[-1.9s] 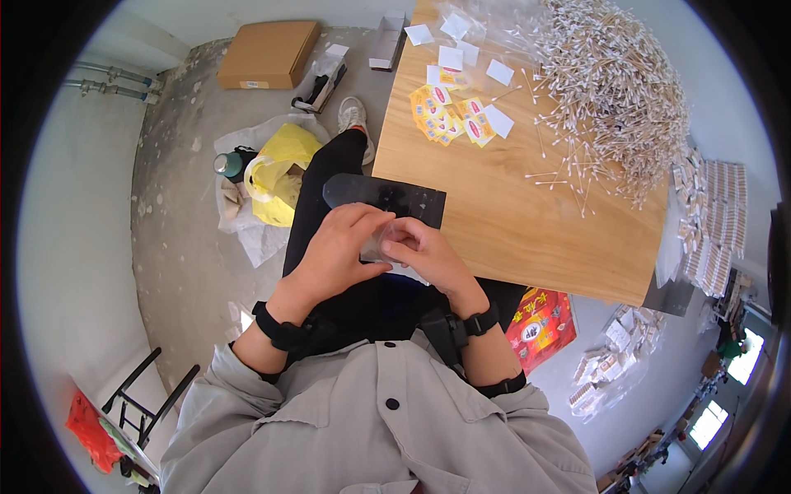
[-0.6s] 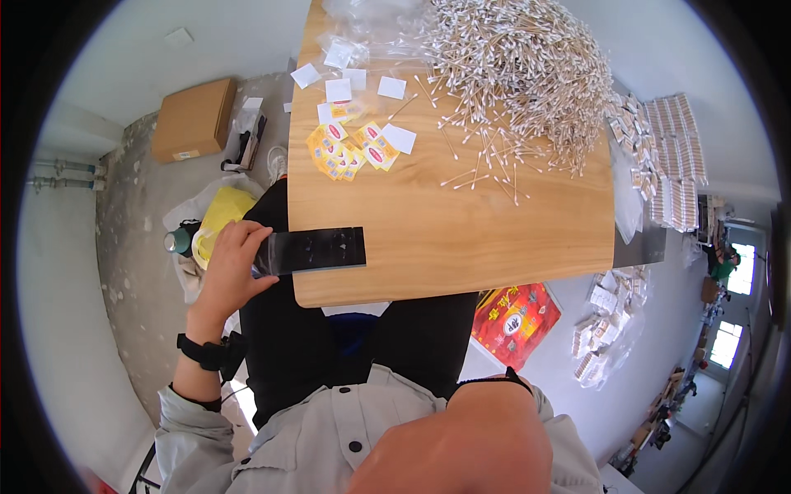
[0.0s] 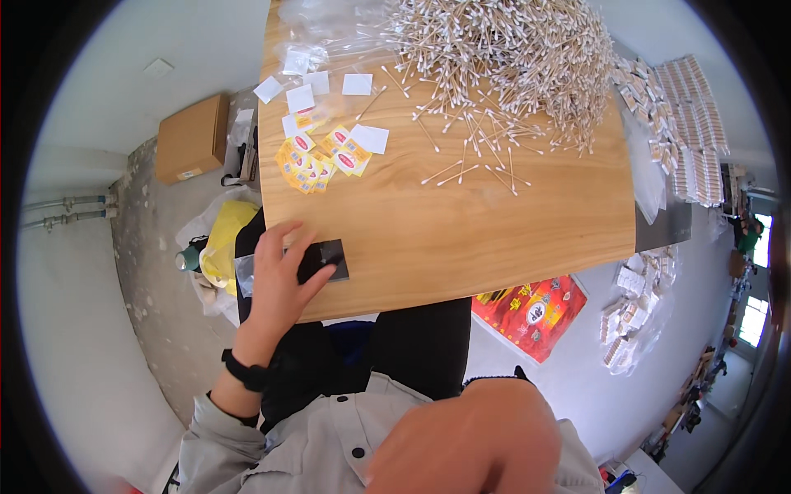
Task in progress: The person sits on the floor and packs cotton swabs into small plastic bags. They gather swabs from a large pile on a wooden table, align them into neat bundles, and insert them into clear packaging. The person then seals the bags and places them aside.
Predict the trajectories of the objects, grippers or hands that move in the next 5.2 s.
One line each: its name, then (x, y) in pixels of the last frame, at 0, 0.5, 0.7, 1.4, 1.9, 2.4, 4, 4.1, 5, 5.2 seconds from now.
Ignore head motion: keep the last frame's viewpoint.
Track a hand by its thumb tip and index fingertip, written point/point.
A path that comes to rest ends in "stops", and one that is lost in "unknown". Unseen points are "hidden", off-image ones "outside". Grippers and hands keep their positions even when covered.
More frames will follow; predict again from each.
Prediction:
bunch of cotton swabs: hidden (448, 174) (445, 180) (416, 178) (418, 187) (423, 201) (429, 232) stops
white square card: (370, 138) (361, 159) (357, 168) (345, 201) (355, 158) stops
left hand: (323, 271)/(313, 229) (386, 155)/(378, 121) (373, 198)/(372, 160) (408, 251)/(382, 198) (417, 227)/(387, 160) (433, 246)/(411, 175) (450, 276)/(433, 217) (449, 278)/(431, 218) (444, 282)/(431, 220) unknown
right hand: outside (464, 188)/(463, 165) (457, 179)/(457, 166) (439, 182)/(442, 172) (443, 193)/(446, 183) (475, 201)/(475, 194) (439, 189)/(437, 175) (443, 193)/(443, 180) (433, 202)/(430, 197) (395, 189)/(389, 183)

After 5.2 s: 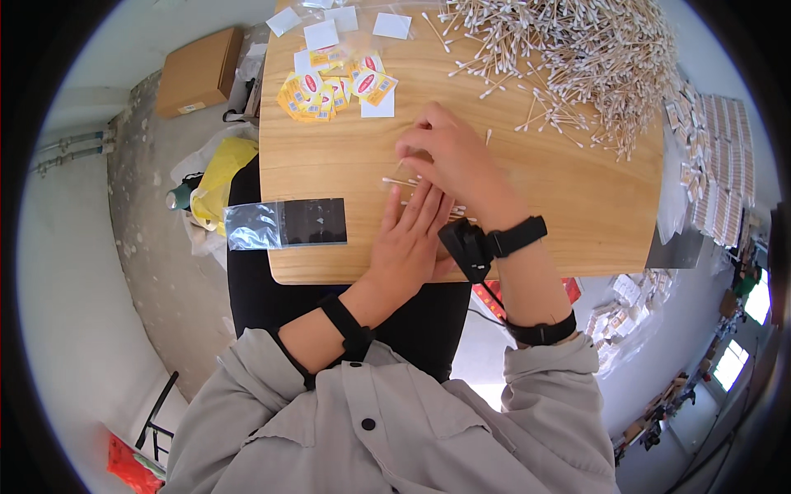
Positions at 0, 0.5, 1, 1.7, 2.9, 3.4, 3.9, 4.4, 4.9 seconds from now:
bunch of cotton swabs: (445, 204) (448, 203) (446, 208) (447, 212) (433, 204) (426, 202) (432, 205) (423, 201) (430, 202)
right hand: (414, 151)/(408, 143) (488, 163)/(497, 157) (485, 160)/(496, 146) (466, 184)/(468, 176) (500, 206)/(489, 170) (479, 190)/(481, 160) (483, 191)/(480, 169) (491, 182)/(477, 155) (450, 182)/(456, 168)

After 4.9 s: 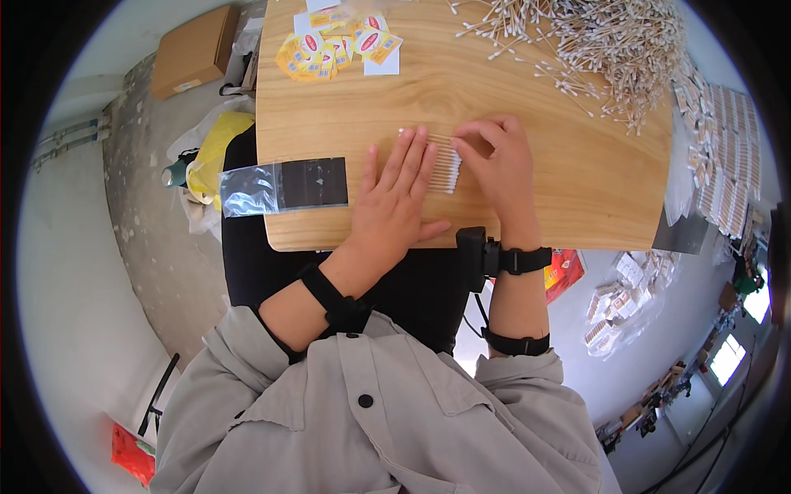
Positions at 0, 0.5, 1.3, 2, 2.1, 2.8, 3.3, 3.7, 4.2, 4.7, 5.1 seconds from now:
small clear plastic bag: (250, 190) (250, 190) (250, 190) (250, 190) (250, 190) (239, 179) (230, 177) (233, 177) (267, 184) stops
bunch of cotton swabs: (436, 164) (437, 167) (366, 177) (355, 173) (356, 172) (335, 175) (327, 172) (308, 175) (301, 179) (305, 176) (297, 179)
left hand: (444, 225)/(430, 144) (444, 223)/(431, 143) (372, 225)/(351, 153) (369, 226)/(328, 157) (369, 230)/(329, 159) (294, 193)/(276, 188) (282, 187)/(272, 189) (284, 188)/(276, 188) (241, 168)/(247, 167) (252, 165)/(261, 168) (254, 167)/(264, 171)
right hand: (458, 144)/(464, 130) (463, 138)/(474, 128) (374, 164)/(371, 135) (367, 141)/(360, 109) (365, 142)/(359, 111) (354, 141)/(348, 111) (346, 143)/(342, 113) (317, 144)/(313, 115) (308, 144)/(297, 117) (334, 150)/(339, 121) (299, 157)/(308, 128)

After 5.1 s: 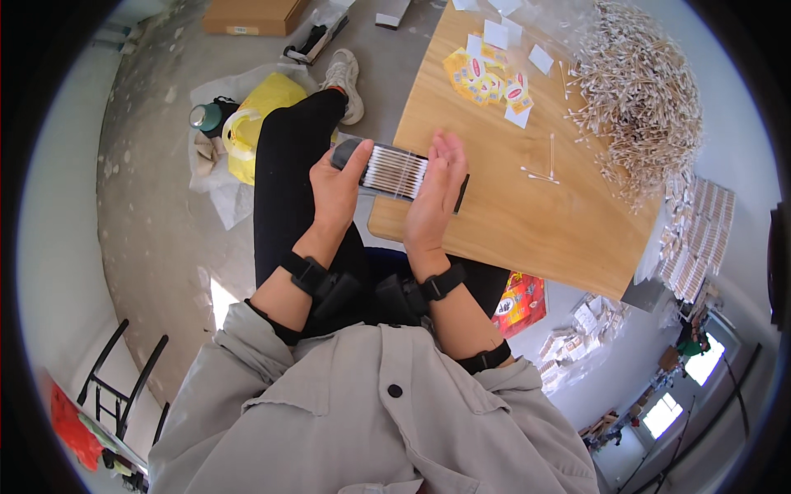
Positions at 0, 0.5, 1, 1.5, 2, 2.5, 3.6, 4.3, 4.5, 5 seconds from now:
small clear plastic bag: (374, 167) (371, 169) (367, 168) (398, 149) (398, 149) (398, 149) (371, 163) (371, 164) (371, 164) (351, 166)
bunch of cotton swabs: (394, 172) (392, 174) (390, 173) (405, 168) (405, 168) (405, 168) (387, 167) (388, 169) (386, 168) (367, 170)
yellow printed label card: (517, 91) (518, 89) (526, 93) (519, 105) (517, 109) (514, 131) (411, 177) (394, 171) stops
left hand: (367, 143)/(368, 151) (324, 132)/(353, 145) (318, 132)/(333, 135) outside outside outside (366, 143)/(369, 148) (361, 136)/(364, 149) (358, 139)/(357, 149) (448, 203)/(463, 161)
right hand: (441, 158)/(445, 134) (517, 105)/(535, 93) (521, 99)/(530, 92) (528, 98)/(527, 98) (524, 114)/(531, 102) (521, 133)/(520, 127) (422, 186)/(430, 182) (436, 167)/(442, 142) (421, 165)/(436, 141) (531, 187)/(539, 176)

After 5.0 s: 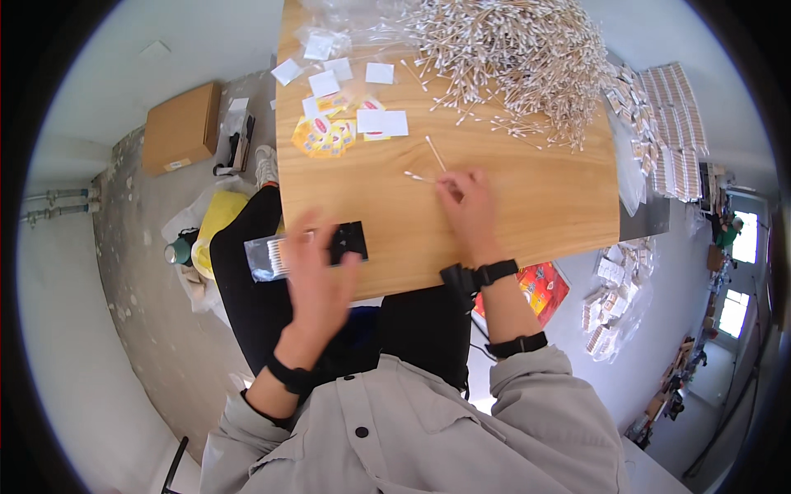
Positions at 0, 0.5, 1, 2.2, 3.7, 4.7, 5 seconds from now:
bunch of cotton swabs: (423, 178) (422, 207) (428, 213) (438, 203) (417, 217) stops
left hand: (345, 258)/(327, 220) (433, 242)/(417, 188) (434, 243)/(422, 194) (440, 260)/(435, 189) (427, 271)/(409, 206) (427, 263)/(411, 190) (421, 265)/(408, 192)
right hand: (439, 192)/(440, 178) (421, 180)/(433, 165) (461, 123)/(472, 117) (440, 162)/(440, 156) (431, 193)/(422, 178) (447, 199)/(447, 185) (446, 213)/(449, 205)

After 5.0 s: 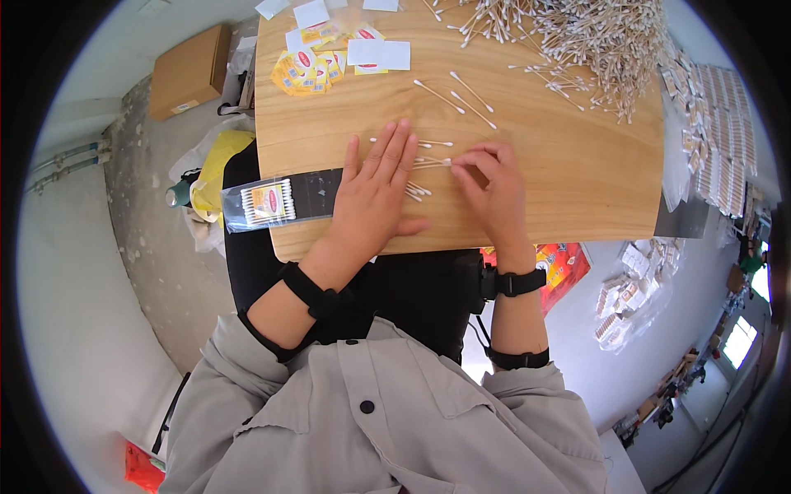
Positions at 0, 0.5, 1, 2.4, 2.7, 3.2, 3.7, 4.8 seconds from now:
left hand: (422, 224)/(413, 137) (427, 220)/(412, 136) (423, 221)/(416, 141) (418, 204)/(379, 129) (415, 220)/(389, 139) (422, 214)/(403, 132) (427, 220)/(406, 142) (402, 219)/(357, 130)
right hand: (457, 167)/(462, 158) (445, 164)/(448, 151) (438, 172)/(444, 167) (459, 153)/(453, 122) (493, 153)/(476, 121) (469, 129)/(480, 109) (453, 140)/(457, 131) (436, 127)/(435, 117)

